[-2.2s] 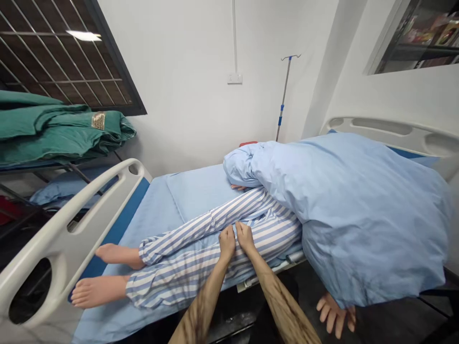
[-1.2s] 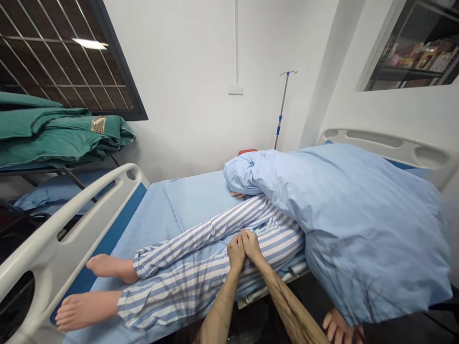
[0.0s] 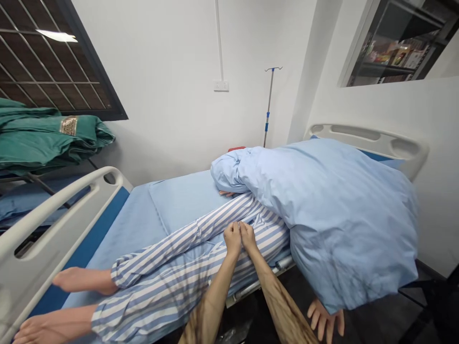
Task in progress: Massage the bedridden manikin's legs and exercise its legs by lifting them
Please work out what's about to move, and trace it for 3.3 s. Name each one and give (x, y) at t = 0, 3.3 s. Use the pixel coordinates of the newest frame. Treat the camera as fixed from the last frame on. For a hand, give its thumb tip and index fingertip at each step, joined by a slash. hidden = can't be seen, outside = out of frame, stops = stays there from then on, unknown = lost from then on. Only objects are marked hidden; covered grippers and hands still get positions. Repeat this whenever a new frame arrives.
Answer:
manikin leg in striped pajamas: (179, 241) (187, 226)
right hand: (239, 221)/(240, 233) (113, 256)/(114, 239)

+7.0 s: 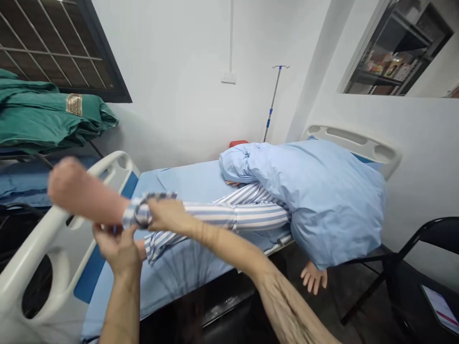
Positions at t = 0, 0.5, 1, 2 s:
manikin leg in striped pajamas: (204, 216) (201, 237) (202, 217) (193, 216)
left hand: (141, 216)/(110, 204) (135, 252)/(116, 244) (151, 193)/(106, 171) (126, 207)/(119, 184)
right hand: (147, 228)/(151, 208) (151, 256)/(152, 241) (161, 199)/(165, 180) (163, 201)/(165, 186)

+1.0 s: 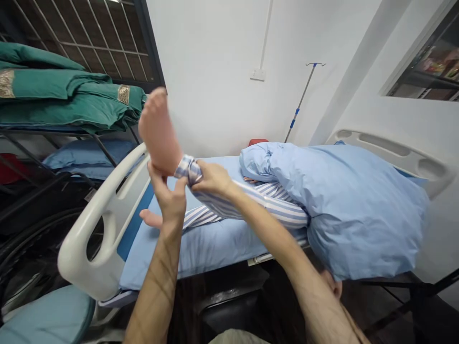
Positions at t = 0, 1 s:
left hand: (188, 174)/(157, 150) (170, 183)/(164, 163)

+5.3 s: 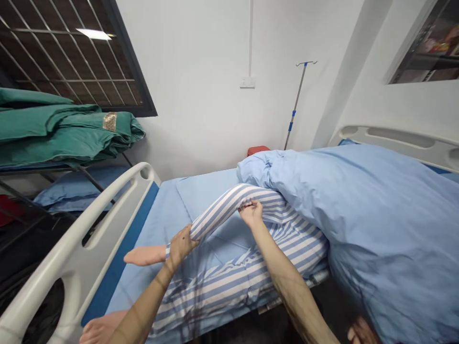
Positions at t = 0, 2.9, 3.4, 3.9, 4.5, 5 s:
manikin leg in striped pajamas: (222, 285) (235, 258) (238, 256) (253, 239) (228, 267) (247, 249)
manikin leg in striped pajamas: (221, 206) (214, 261) stops
left hand: (196, 240)/(194, 232) (170, 291)/(179, 269) unknown
right hand: (251, 201)/(251, 200) (282, 276)/(283, 271) (287, 273)/(285, 266) (302, 254)/(298, 250) (272, 283)/(270, 276) (305, 258)/(294, 252)

